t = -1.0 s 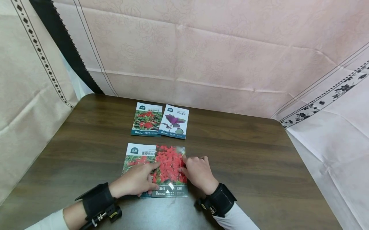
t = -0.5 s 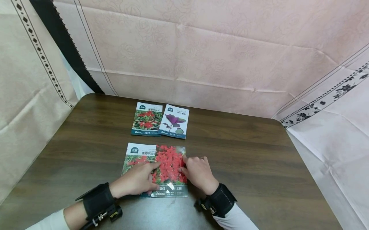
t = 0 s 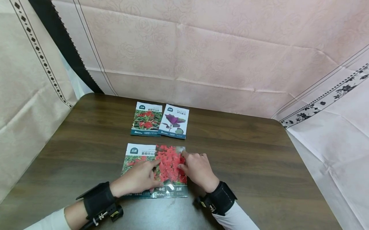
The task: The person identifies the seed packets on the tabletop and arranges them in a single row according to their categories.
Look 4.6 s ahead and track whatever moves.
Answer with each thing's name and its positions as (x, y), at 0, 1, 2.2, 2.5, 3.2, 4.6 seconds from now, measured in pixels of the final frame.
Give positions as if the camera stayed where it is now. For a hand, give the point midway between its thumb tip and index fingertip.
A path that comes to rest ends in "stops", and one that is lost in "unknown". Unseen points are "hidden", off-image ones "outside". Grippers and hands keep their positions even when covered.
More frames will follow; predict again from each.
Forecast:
left hand: (161, 172) (162, 156) (161, 138) (160, 135) (158, 129) (159, 127)
right hand: (178, 161) (184, 145) (184, 138) (183, 137) (184, 135) (180, 135)

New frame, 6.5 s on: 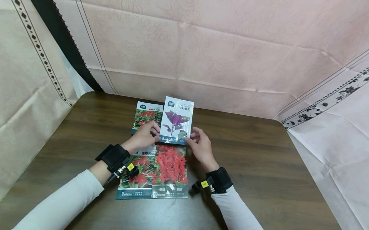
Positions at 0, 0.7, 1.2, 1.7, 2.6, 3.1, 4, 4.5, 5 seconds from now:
seed packet with purple leaf picture: (176, 121) (182, 132) (186, 137) (190, 144) (198, 160) (203, 165) (200, 170) stops
left hand: (158, 135) (161, 146) (165, 150) (167, 145) (178, 137) (186, 139) (187, 145) stops
right hand: (188, 133) (193, 132) (197, 137) (200, 144) (208, 158) (213, 162) (211, 167) stops

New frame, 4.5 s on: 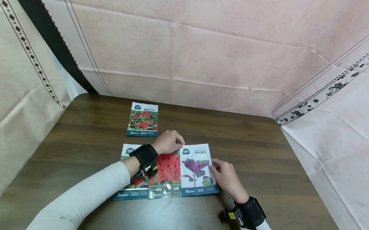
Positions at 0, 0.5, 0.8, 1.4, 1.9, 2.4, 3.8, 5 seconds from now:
left hand: (182, 146) (182, 146) (182, 145) (177, 143) (171, 142) (164, 140) (138, 128) (125, 125)
right hand: (207, 164) (208, 165) (209, 166) (209, 163) (202, 153) (198, 140) (164, 131) (153, 135)

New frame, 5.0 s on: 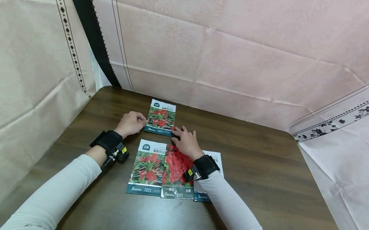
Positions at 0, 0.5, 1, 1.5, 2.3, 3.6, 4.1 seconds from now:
seed packet with red balsam flowers and green leaves: (161, 118) (161, 117) (162, 114) (163, 113) (171, 111) (185, 122) (193, 128)
left hand: (145, 121) (147, 122) (146, 124) (146, 124) (154, 123) (168, 133) (176, 133)

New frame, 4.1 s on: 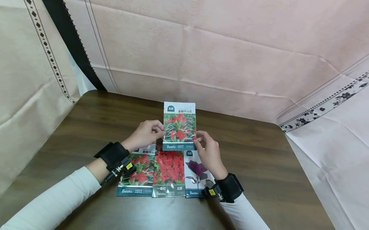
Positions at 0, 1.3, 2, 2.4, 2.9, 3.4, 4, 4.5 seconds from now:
seed packet with red balsam flowers and green leaves: (179, 127) (202, 151) (217, 162) (222, 166) (229, 171) stops
left hand: (163, 133) (182, 130) (200, 139) (206, 144) (212, 149) stops
right hand: (193, 137) (218, 161) (233, 171) (238, 174) (247, 178) (247, 178) (244, 180) (242, 181)

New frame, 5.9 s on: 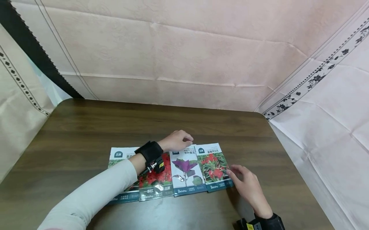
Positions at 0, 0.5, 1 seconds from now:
left hand: (191, 142) (181, 144) (170, 148)
right hand: (228, 168) (217, 162) (201, 158)

